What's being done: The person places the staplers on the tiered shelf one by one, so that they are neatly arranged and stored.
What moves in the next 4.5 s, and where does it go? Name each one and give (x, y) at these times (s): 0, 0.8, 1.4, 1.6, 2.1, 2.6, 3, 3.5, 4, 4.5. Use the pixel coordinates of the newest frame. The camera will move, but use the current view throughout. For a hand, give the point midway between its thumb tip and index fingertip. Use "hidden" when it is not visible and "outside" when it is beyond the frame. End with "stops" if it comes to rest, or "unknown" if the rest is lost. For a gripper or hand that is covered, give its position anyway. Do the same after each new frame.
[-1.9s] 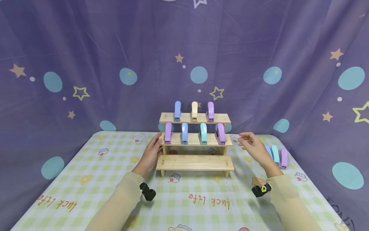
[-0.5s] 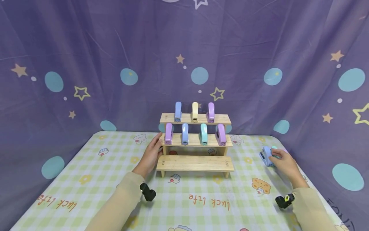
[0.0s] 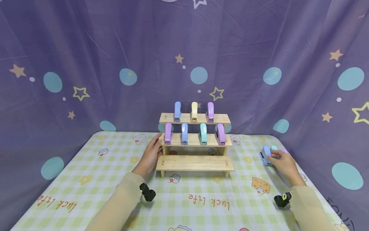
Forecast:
blue stapler: (266, 156) (264, 157) (263, 158) (261, 158) (255, 156) (245, 158) (232, 160) (211, 163) (192, 161) (179, 158)
right hand: (264, 154) (260, 157) (260, 160) (258, 159) (251, 157) (242, 158) (229, 161) (209, 163) (190, 162) (176, 160)

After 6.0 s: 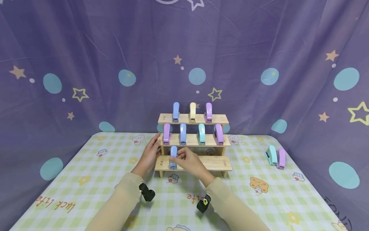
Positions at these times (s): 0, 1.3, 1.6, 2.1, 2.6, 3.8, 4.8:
purple stapler: (281, 158) (281, 158) (281, 158) (281, 159) (281, 159) (281, 159) (277, 150)
right hand: (170, 156) (207, 159) (226, 156) (264, 151) (281, 157) (279, 158) (273, 149)

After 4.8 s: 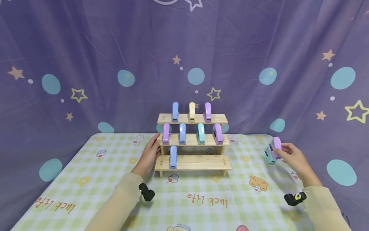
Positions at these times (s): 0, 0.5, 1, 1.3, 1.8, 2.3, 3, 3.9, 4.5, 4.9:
purple stapler: (276, 148) (253, 155) (229, 158) (217, 157) (201, 157) (195, 157) stops
right hand: (272, 147) (250, 154) (227, 159) (213, 159) (198, 160) (191, 159) (188, 157) (192, 156) (214, 158) (238, 152)

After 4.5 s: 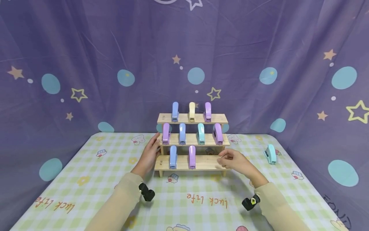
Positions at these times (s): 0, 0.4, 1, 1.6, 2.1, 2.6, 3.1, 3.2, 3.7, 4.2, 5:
mint green stapler: (270, 154) (270, 154) (270, 154) (271, 154) (270, 154) (271, 155) (268, 154) (267, 154) (258, 154) (239, 158) (213, 158)
right hand: (214, 158) (238, 152) (266, 149) (270, 151) (268, 153) (268, 153) (265, 152) (264, 152) (254, 155) (236, 158) (209, 158)

